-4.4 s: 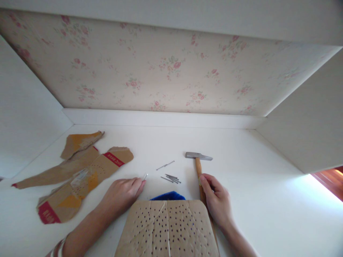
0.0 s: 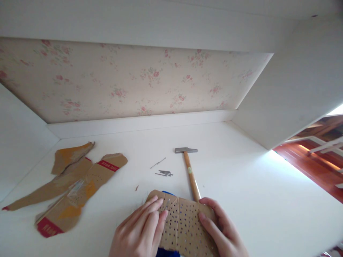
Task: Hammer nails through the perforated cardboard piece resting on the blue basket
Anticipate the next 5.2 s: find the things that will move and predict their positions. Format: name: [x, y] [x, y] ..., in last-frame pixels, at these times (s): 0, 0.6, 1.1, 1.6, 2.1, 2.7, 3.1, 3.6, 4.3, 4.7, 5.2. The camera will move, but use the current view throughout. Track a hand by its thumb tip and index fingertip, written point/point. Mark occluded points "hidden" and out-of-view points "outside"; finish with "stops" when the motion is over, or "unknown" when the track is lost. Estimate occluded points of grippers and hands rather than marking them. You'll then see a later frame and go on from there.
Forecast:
perforated cardboard piece: [181, 225] [176, 223] [176, 228] [176, 227] [174, 229] [176, 227] [178, 232] [176, 231] [175, 228] [175, 228] [179, 230]
thin metal nail: hidden hidden [188, 188] [173, 198] [179, 194] [187, 189] [190, 194] [181, 201] [180, 200] [178, 200] [176, 200]
left hand: [163, 213]/[166, 208] [163, 219]/[166, 208] [174, 228]/[172, 214] [167, 222]/[172, 217] [167, 223]/[172, 214] [164, 221]/[169, 214] [163, 220]/[168, 211] [164, 222]/[168, 212] [164, 221]/[168, 210] [164, 221]/[169, 211] [175, 203]/[178, 197]
right hand: [204, 211]/[200, 204] [180, 220]/[168, 205] [181, 192]/[178, 210] [173, 198]/[172, 201] [172, 202]/[169, 212] [187, 194]/[185, 196] [191, 198]/[189, 199] [184, 204]/[179, 206] [179, 199]/[175, 204] [178, 201]/[174, 210] [179, 202]/[175, 212]

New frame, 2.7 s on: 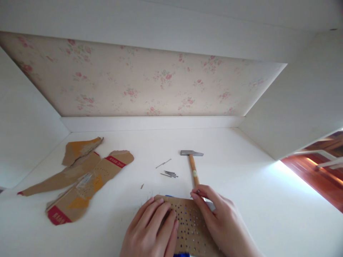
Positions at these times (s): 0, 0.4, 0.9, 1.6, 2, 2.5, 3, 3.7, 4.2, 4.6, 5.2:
hammer with wooden handle: [195, 176] [195, 176] [195, 176] [195, 176] [195, 176] [195, 176] [195, 176] [195, 176] [195, 176] [196, 176] [210, 180]
perforated cardboard piece: [184, 227] [186, 232] [184, 231] [183, 228] [183, 229] [188, 230] [190, 228] [193, 230] stops
thin metal nail: [195, 191] [198, 196] [190, 202] [189, 201] [187, 201] stops
left hand: [172, 220]/[177, 214] [171, 220]/[176, 211] [172, 221]/[176, 212] [172, 220]/[176, 210] [172, 221]/[177, 211] [184, 203]/[187, 198] [180, 198]/[184, 199] [183, 199]/[185, 206] [181, 197]/[184, 204] [182, 198]/[184, 205] [182, 199]/[186, 206]
right hand: [196, 196]/[193, 198] [199, 201]/[196, 201] [194, 205]/[188, 207] [187, 200]/[183, 204] [186, 202]/[181, 210] [187, 203]/[182, 213] [190, 199]/[183, 201] [200, 192]/[194, 193] [209, 184]/[203, 186] [196, 178]/[198, 167] [205, 174]/[202, 173]

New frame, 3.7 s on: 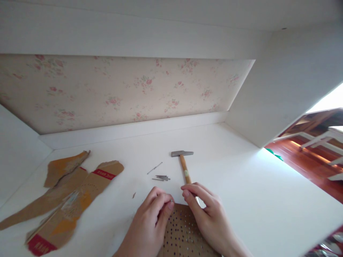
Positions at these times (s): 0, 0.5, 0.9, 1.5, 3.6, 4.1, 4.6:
hammer with wooden handle: [186, 176] [186, 176] [187, 176] [200, 177] hidden hidden [201, 218]
perforated cardboard piece: [181, 232] [182, 231] [183, 231] [184, 232] outside outside [164, 247]
thin metal nail: [172, 201] [172, 200] [173, 201] [174, 201] [158, 222] [162, 222] [168, 213]
left hand: [170, 202]/[174, 208] [169, 200]/[172, 207] [169, 202]/[173, 208] [170, 202]/[175, 208] [159, 230]/[161, 226] [161, 229]/[165, 230] [166, 218]/[171, 219]
right hand: [186, 192]/[180, 194] [194, 183]/[189, 186] [187, 178]/[188, 167] [194, 172]/[192, 172] unknown

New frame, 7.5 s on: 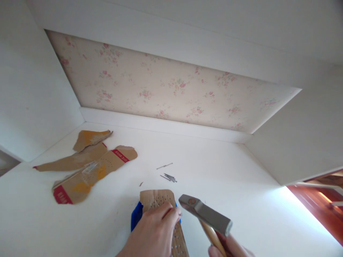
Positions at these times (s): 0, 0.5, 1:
perforated cardboard piece: [163, 226] [166, 225] [172, 229]
left hand: [167, 224]/[180, 223] [173, 215]/[181, 219] [176, 210]/[180, 214]

